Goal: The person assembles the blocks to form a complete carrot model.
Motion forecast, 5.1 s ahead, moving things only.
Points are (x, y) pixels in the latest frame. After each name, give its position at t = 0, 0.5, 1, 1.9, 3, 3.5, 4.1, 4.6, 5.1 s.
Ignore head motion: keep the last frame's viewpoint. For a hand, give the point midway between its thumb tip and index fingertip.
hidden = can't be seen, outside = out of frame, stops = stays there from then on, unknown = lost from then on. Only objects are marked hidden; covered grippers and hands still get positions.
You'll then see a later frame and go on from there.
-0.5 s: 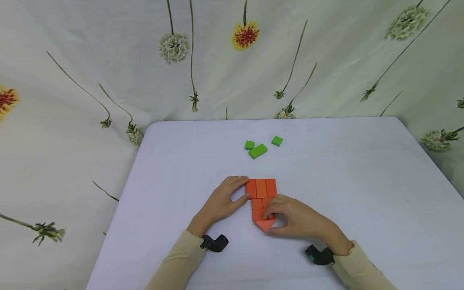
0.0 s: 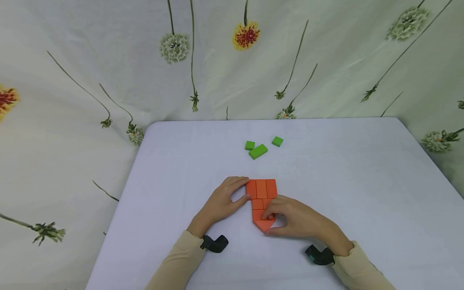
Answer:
long green rectangular block: (258, 151) (258, 151) (258, 151) (257, 152) (260, 160) (262, 166) (262, 173) stops
right hand: (256, 227) (254, 197) (255, 161) (253, 149) (257, 161) (260, 167) (260, 173) stops

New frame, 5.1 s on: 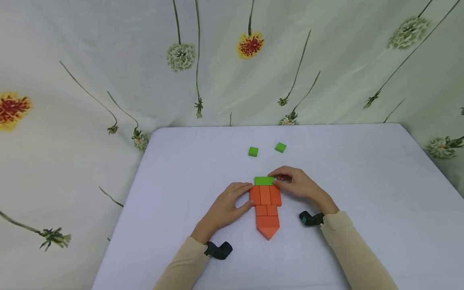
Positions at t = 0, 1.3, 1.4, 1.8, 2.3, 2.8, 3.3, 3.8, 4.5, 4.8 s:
small green square block: (281, 147) (281, 147) (281, 147) (280, 148) (279, 148) (279, 148) (279, 151) (276, 157) (258, 166) (254, 170)
right hand: (262, 179) (270, 155) (272, 151) (275, 145) (275, 148) (272, 149) (273, 151) (269, 158) (252, 166) (248, 169)

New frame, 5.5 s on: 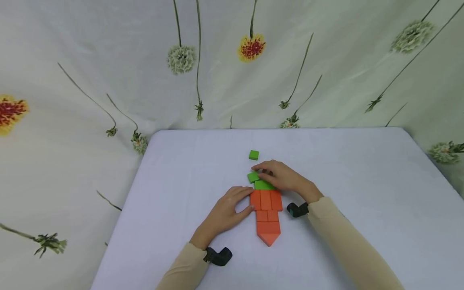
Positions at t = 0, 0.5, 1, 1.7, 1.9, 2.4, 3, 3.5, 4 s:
small green square block: (254, 155) (254, 155) (254, 156) (257, 157) (258, 160) (265, 163) (270, 167) (276, 171) (277, 178)
right hand: (246, 174) (249, 158) (247, 157) (251, 157) (251, 158) (257, 164) (263, 168) (268, 172) (270, 178)

